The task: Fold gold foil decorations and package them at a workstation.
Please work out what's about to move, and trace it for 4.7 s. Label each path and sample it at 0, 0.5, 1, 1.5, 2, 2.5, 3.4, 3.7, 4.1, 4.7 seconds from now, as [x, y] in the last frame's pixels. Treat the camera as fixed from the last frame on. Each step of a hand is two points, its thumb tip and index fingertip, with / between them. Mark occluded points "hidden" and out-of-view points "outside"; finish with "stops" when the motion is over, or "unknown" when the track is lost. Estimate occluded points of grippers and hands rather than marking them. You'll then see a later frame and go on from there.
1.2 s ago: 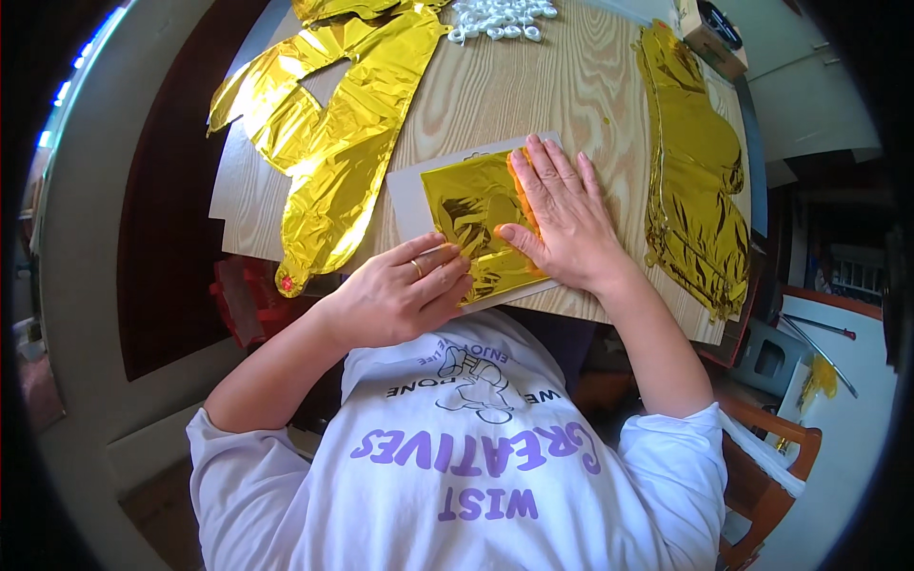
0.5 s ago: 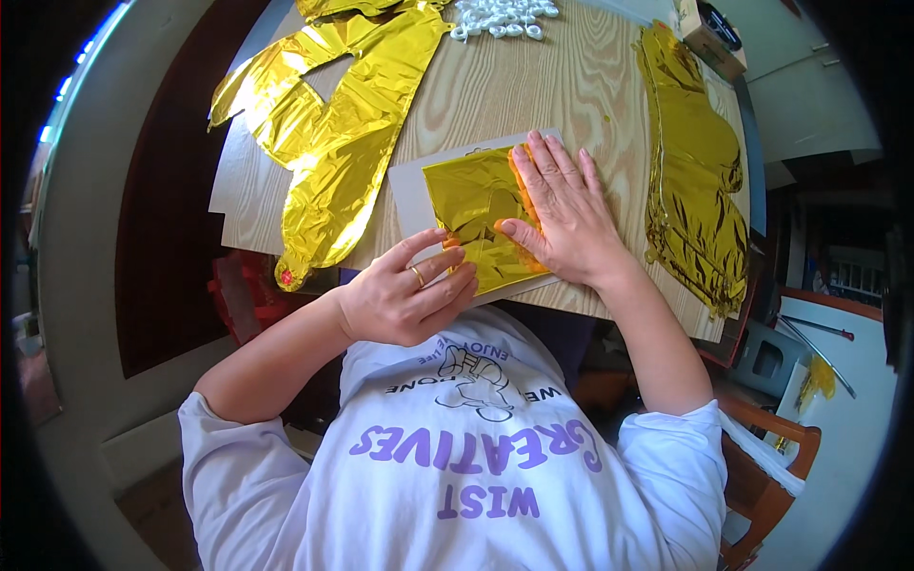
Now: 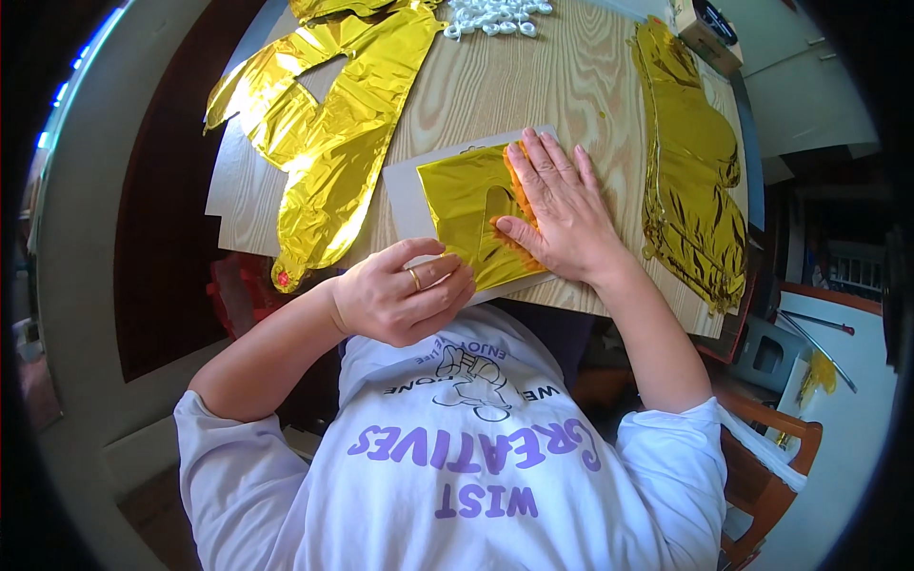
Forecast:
folded gold foil balloon: [484, 217] [483, 217] [482, 217] [485, 217] [485, 215] [484, 214] [523, 201] [527, 209] [531, 208] [525, 201]
left hand: [453, 293]/[464, 288] [439, 302]/[456, 290] [416, 306]/[451, 292] [546, 255]/[510, 164] unknown

